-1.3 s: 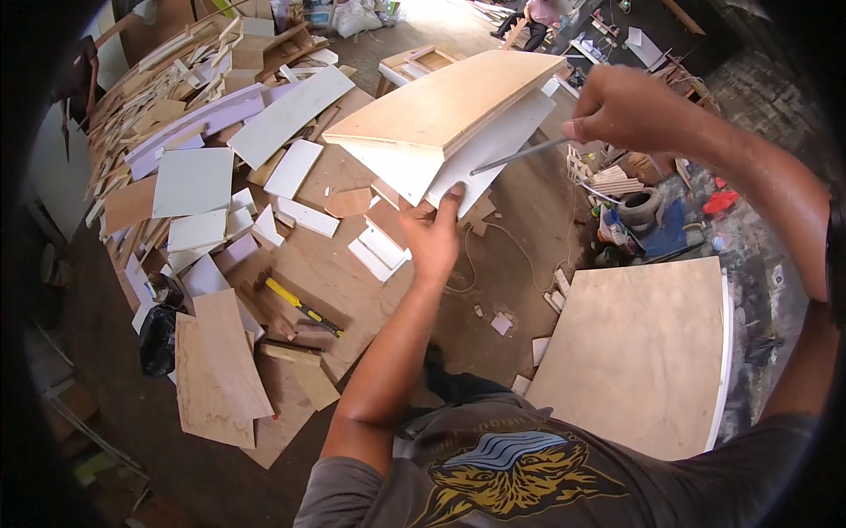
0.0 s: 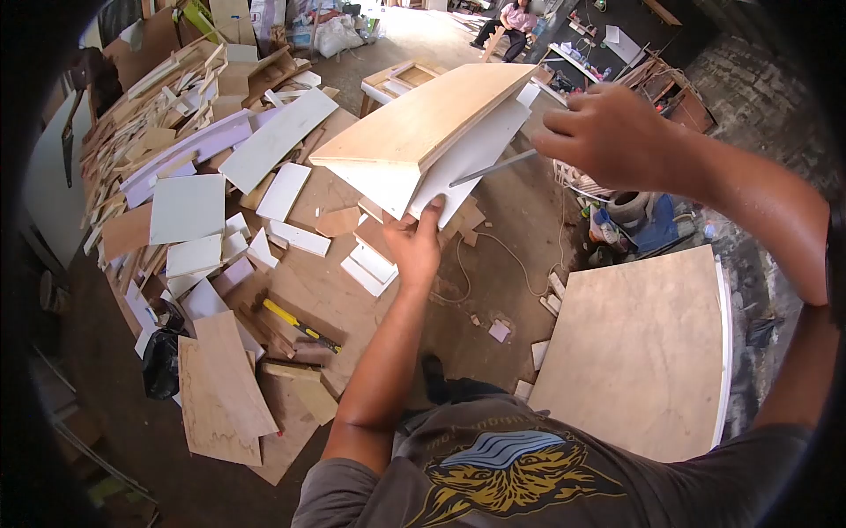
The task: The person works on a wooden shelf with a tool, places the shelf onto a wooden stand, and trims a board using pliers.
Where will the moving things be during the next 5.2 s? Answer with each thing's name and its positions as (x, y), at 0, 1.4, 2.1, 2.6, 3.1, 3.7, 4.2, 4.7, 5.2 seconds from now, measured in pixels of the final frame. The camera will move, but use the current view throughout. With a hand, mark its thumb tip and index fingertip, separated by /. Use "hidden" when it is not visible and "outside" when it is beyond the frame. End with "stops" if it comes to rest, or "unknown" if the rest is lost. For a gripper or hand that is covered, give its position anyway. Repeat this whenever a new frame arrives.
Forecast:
long metal screwdriver: (505, 162) (498, 160) (503, 155) (495, 158) (493, 160) (494, 160) (501, 161) (489, 155) (535, 137)
left hand: (438, 203)/(421, 194) (435, 203)/(432, 202) (435, 203)/(434, 207) (436, 204)/(436, 210) (435, 205)/(432, 204) (437, 203)/(433, 208) (437, 202)/(437, 206) (433, 203)/(435, 220) (490, 188)/(466, 163)
right hand: (578, 153)/(548, 140) (539, 146)/(563, 141) (561, 152)/(542, 124) (542, 144)/(538, 120) (549, 145)/(551, 133) (557, 135)/(534, 121) (551, 155)/(552, 137) (538, 128)/(530, 107) (525, 112)/(518, 90)

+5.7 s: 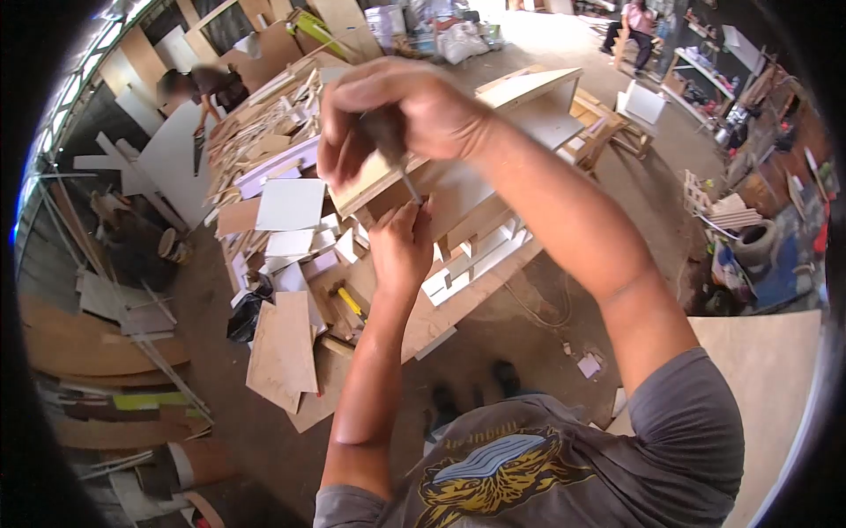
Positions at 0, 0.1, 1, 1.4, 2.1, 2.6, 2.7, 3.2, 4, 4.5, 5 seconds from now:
wooden shelf unit with white panels: (482, 185) (515, 155) (498, 161) (504, 151) (502, 153) (508, 147) (505, 150) (510, 145) (501, 155) (514, 148) (518, 149)
long metal screwdriver: (397, 161) (407, 171) (422, 175) (428, 176) (426, 176) (424, 176) (433, 192) (423, 171) (428, 178) (430, 183) (434, 160)
left hand: (425, 207)/(421, 213) (428, 208)/(422, 217) (425, 208)/(423, 215) (430, 207)/(419, 225) (432, 210)/(424, 225) (431, 213)/(424, 223) (430, 212)/(425, 222) (432, 213)/(423, 230) (429, 213)/(426, 218) (433, 211)/(424, 225) (432, 211)/(424, 214)
right hand: (343, 93)/(338, 136) (324, 132)/(351, 169) (335, 114)/(358, 149) (332, 135)/(364, 166) (330, 122)/(337, 146) (326, 148)/(349, 182) (308, 139)/(332, 169) (323, 139)/(343, 178) (304, 134)/(331, 164) (331, 144)/(340, 172) (360, 108)/(373, 131)

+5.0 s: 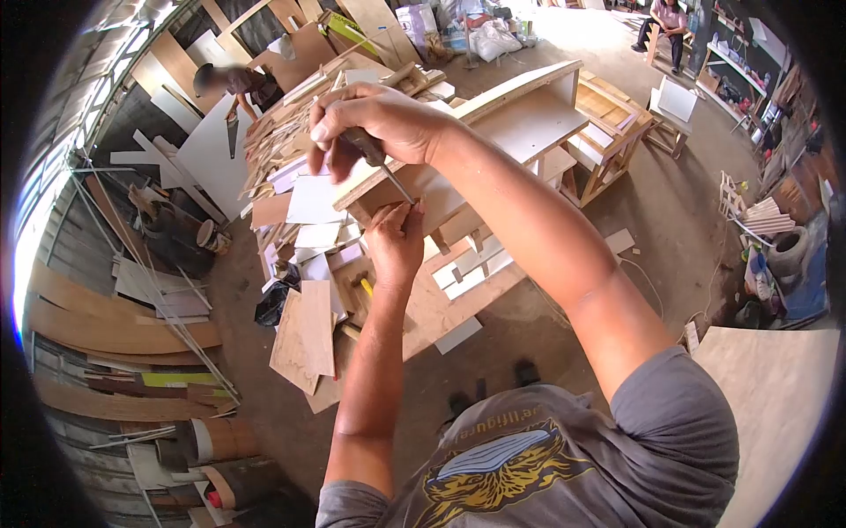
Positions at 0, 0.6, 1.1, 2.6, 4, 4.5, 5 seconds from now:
wooden shelf unit with white panels: (502, 145) (497, 147) (493, 157) (497, 155) (491, 153) (461, 190) (461, 190)
long metal screwdriver: (379, 162) (380, 165) (349, 114) (391, 174) (347, 137) (375, 316) (409, 303)
left hand: (418, 206)/(412, 209) (417, 209)/(415, 206) (417, 212)/(416, 212) (418, 208)/(414, 213) (411, 209)/(408, 204) (366, 308)/(360, 297) (383, 311)/(370, 300)
right hand: (312, 127)/(327, 144) (289, 118)/(305, 141) (307, 114)/(333, 146) (309, 113)/(331, 141) (292, 150)/(310, 170) (388, 312)/(389, 296) (414, 313)/(419, 314)

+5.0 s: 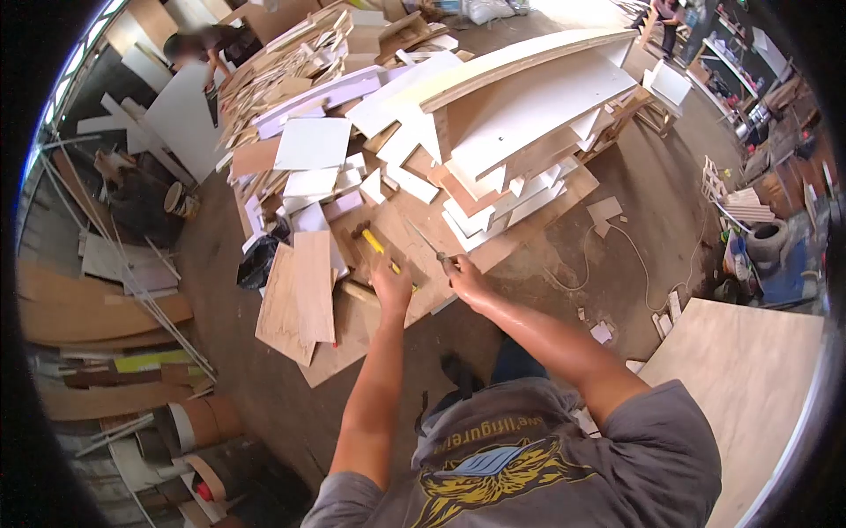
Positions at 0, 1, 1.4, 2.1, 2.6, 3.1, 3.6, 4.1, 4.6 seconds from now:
wooden shelf unit with white panels: (522, 132) (530, 112) (539, 117) (544, 104) (553, 98) (651, 122) (711, 144) (730, 154) (728, 120)
left hand: (408, 261)/(391, 248) (482, 165)/(502, 164) (485, 176)/(487, 170) (410, 177)/(426, 144) (440, 147)/(454, 117) (611, 129)/(614, 98) (689, 108)/(692, 104) (708, 123)/(711, 124) (701, 90)/(703, 92)
right hand: (444, 263)/(446, 264) (522, 190)/(526, 155) (513, 197)/(519, 156) (639, 74)/(619, 77) (626, 56)/(609, 58) (709, 84)/(695, 81) (756, 153)/(749, 147) (763, 177)/(761, 172) (762, 129)/(758, 128)

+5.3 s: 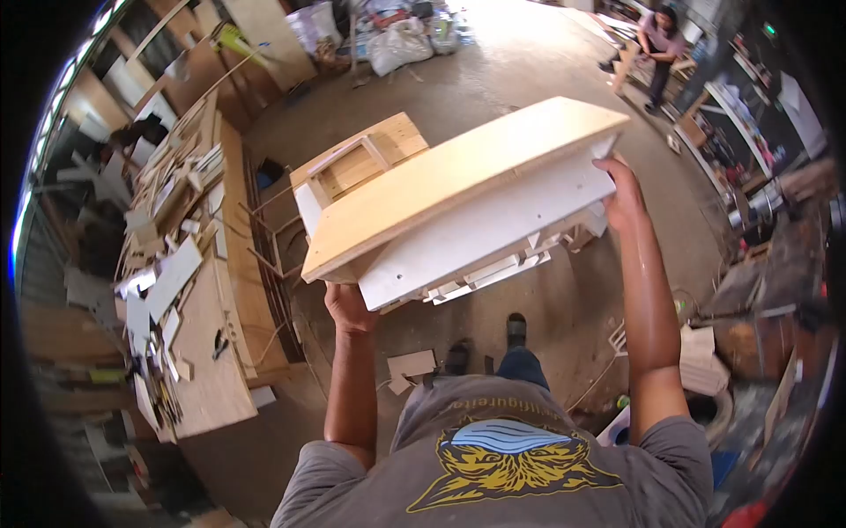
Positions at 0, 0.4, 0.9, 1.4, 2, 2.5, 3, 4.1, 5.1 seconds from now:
wooden shelf unit with white panels: (469, 211) (390, 172) (326, 183) (324, 162) (328, 162) (338, 176) (337, 162) (345, 175) (345, 175)
left hand: (326, 270)/(349, 242) (318, 279)/(321, 245) (298, 275)/(296, 242) (325, 181)/(315, 183) (343, 180)/(329, 180) (337, 204)/(330, 194) (324, 222)/(324, 216) (456, 394)/(454, 384) (271, 505)/(276, 501)
right hand: (598, 160)/(593, 151) (458, 54)/(449, 50) (335, 70)/(328, 72) (311, 75)/(306, 79) (308, 86)/(302, 91) (323, 85)/(314, 87) (371, 99)/(365, 97) (464, 378)/(450, 372) (263, 501)/(261, 495)

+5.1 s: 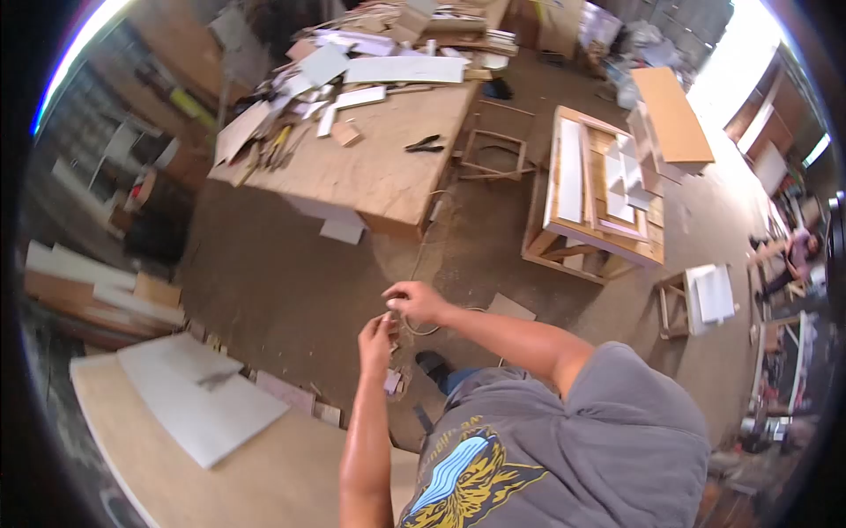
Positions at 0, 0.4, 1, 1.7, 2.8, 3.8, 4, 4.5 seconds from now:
left hand: (387, 316)/(392, 316) (338, 250)/(346, 255) (276, 189)/(280, 195) (275, 156)/(275, 142) (280, 152)/(286, 142) (307, 150)/(307, 135) (307, 151)/(307, 136) (296, 155)/(302, 152)
right hand: (392, 303)/(389, 294) (339, 240)/(341, 234) (291, 183)/(297, 182) (318, 153)/(334, 143) (292, 148)/(298, 142) (352, 122)/(359, 120) (356, 119)/(360, 119) (302, 156)/(306, 155)

